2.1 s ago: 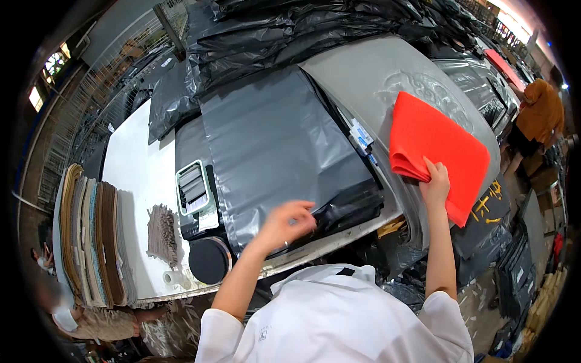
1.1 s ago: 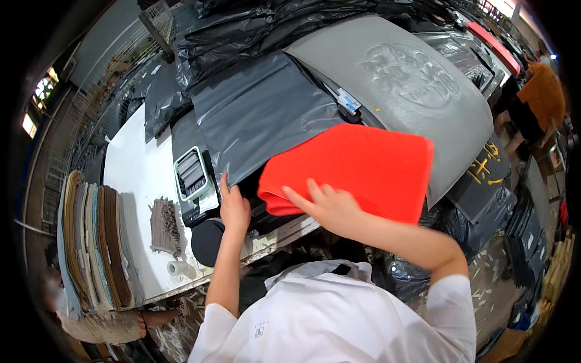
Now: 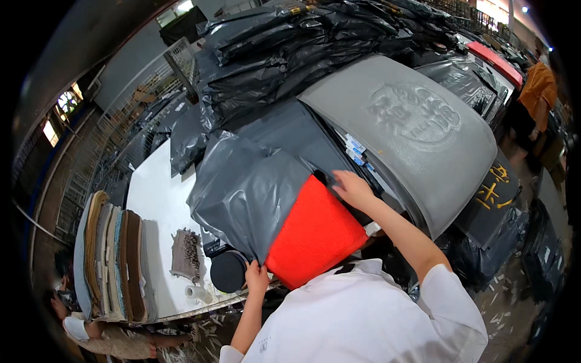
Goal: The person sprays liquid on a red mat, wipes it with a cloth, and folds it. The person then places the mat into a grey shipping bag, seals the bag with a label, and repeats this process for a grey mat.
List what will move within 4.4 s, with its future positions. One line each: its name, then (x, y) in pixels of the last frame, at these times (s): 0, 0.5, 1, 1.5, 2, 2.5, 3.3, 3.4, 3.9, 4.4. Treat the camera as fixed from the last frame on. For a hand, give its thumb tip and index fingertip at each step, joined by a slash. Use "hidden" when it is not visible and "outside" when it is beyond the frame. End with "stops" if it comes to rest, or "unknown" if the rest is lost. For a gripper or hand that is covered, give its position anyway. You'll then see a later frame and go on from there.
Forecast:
red mat: (313, 233) (327, 266) hidden hidden hidden hidden hidden hidden hidden hidden
grey plastic shipping bag: (247, 195) (296, 212) (226, 147) (205, 125) (286, 184) (283, 181) (283, 181) (283, 181) (291, 182) (293, 188)
small dark packet: hidden hidden hidden hidden hidden hidden (329, 217) (342, 236) (339, 275) hidden
left hand: (263, 266)/(263, 268) (269, 286)/(273, 281) unknown
right hand: (337, 186)/(334, 170) (373, 217)/(367, 217) unknown

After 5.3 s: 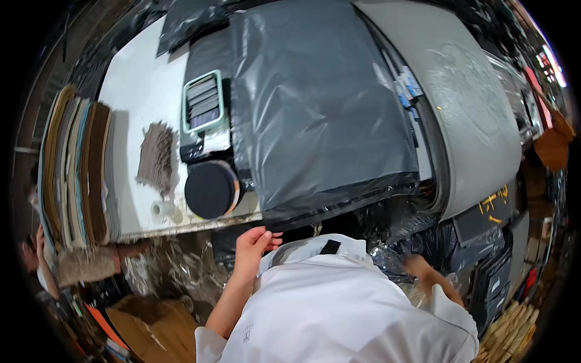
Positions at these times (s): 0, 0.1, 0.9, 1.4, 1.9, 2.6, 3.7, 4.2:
grey plastic shipping bag: (322, 113) (323, 108) (321, 92) (307, 96) stops
white shipping label with orange logo: (217, 140) (217, 140) (217, 140) (217, 139) (338, 147) (345, 164) (345, 106) (333, 117)
left hand: (268, 233)/(274, 228) (253, 218)/(254, 207) (304, 169)/(306, 140) (214, 150)/(215, 144) (297, 201)/(292, 189) (304, 210)/(304, 202) (250, 219)/(250, 211) (248, 209)/(240, 187)
right hand: (395, 254)/(395, 252) (417, 262)/(421, 262) (341, 157)/(337, 127) (357, 157)/(360, 134) (328, 163)/(318, 156) (315, 202)/(320, 172) (342, 136)/(350, 133) (340, 182)/(339, 153)

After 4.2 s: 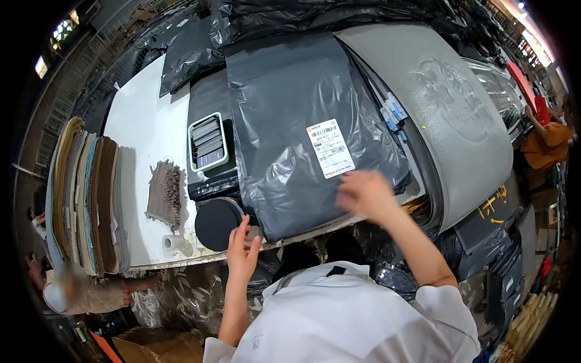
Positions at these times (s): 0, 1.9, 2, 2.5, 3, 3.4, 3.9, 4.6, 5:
bunch of blue and white shipping labels: hidden (400, 107) (400, 107) (393, 107) (382, 125) (284, 135) (218, 171) (242, 178) hidden
left hand: (257, 239)/(248, 219) (390, 177)/(395, 171) (394, 140)/(393, 126) (382, 105)/(379, 97) (353, 109)/(348, 109) (227, 154)/(216, 144) (220, 162)/(217, 159) (337, 158)/(339, 153) (415, 115)/(417, 106)
right hand: (341, 207)/(339, 181) (456, 156)/(456, 164) (459, 153)/(457, 162) (454, 153)/(450, 160) (383, 154)/(372, 148) (314, 163)/(302, 153) (232, 171)/(230, 175) (445, 197)/(458, 189) (428, 209)/(447, 191)

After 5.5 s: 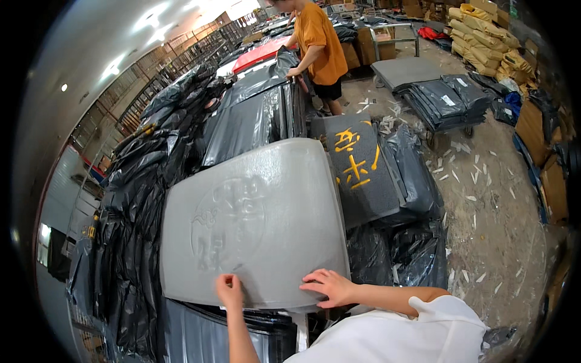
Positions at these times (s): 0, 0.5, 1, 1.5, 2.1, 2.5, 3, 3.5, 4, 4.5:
grey mat with gold lettering: (250, 222) (250, 222) (251, 228) (252, 228) (225, 201) (229, 237) (235, 257) (242, 272) (246, 274) (237, 283)
left hand: (235, 277)/(234, 279) (295, 277)/(283, 260) (300, 284)/(287, 265) (259, 303)/(250, 281) (205, 309)/(205, 301) (215, 309)/(222, 302) (222, 338)/(219, 334) (221, 350)/(213, 347) (242, 356)/(238, 356) (231, 292)/(201, 281)
right hand: (321, 304)/(302, 287) (342, 263)/(345, 246) (336, 230)/(344, 224) (323, 201)/(323, 195) (222, 236)/(210, 208) unknown

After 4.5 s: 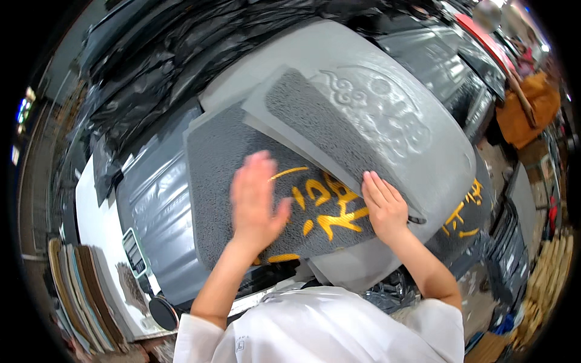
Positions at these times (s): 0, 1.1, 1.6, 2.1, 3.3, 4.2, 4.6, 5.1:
grey mat with gold lettering: (286, 177) (268, 172) (283, 161) (293, 165) (293, 165) (293, 165) (297, 158) (372, 145)
grey-brown chenille cloth: (131, 287) (131, 287) (131, 287) (120, 269) (331, 73) (453, 207) (264, 216) (448, 276)
left hand: (283, 200)/(270, 161) (334, 166)/(326, 130) (154, 246)/(151, 241) (118, 266)/(118, 266) (287, 202)/(284, 175) (272, 263)/(273, 229) (240, 248)/(241, 231) (257, 207)/(263, 162)
right hand: (371, 201)/(367, 186) (392, 177)/(384, 164) (344, 194)/(347, 175) (345, 205)/(348, 188) (320, 85)/(321, 82) (443, 242)/(451, 234) (263, 232)/(256, 205) (450, 263)/(453, 220)

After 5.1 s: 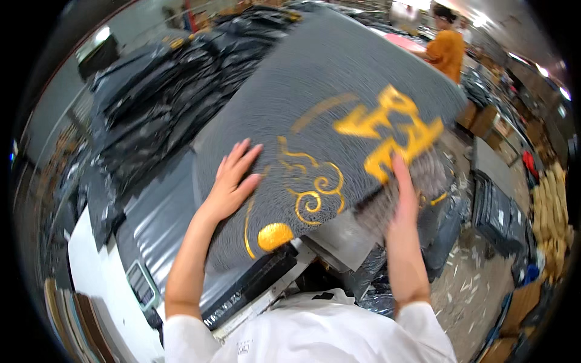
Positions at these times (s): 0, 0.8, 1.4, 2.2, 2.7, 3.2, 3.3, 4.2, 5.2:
grey mat with gold lettering: (322, 136) (313, 175) (313, 175) (313, 175) (313, 175) (313, 175) (313, 175) (319, 152) (322, 172)
grey-brown chenille cloth: (409, 191) (237, 166) (397, 113) (407, 279) (179, 283) (127, 307) (127, 307) hidden hidden
left hand: (257, 181)/(257, 152) (310, 175)/(300, 160) (298, 173)/(291, 152) (318, 193)/(308, 167) (177, 308)/(164, 280) (216, 287)/(206, 270) (233, 266)/(222, 246) (363, 180)/(363, 172) (315, 196)/(314, 173)
right hand: (391, 165)/(388, 153) (246, 166)/(236, 170) (393, 113)/(397, 116) (405, 292)/(406, 281) (290, 293)/(285, 279) (305, 233)/(306, 215) (331, 235)/(337, 215) (287, 248)/(286, 228) (358, 174)/(368, 163)

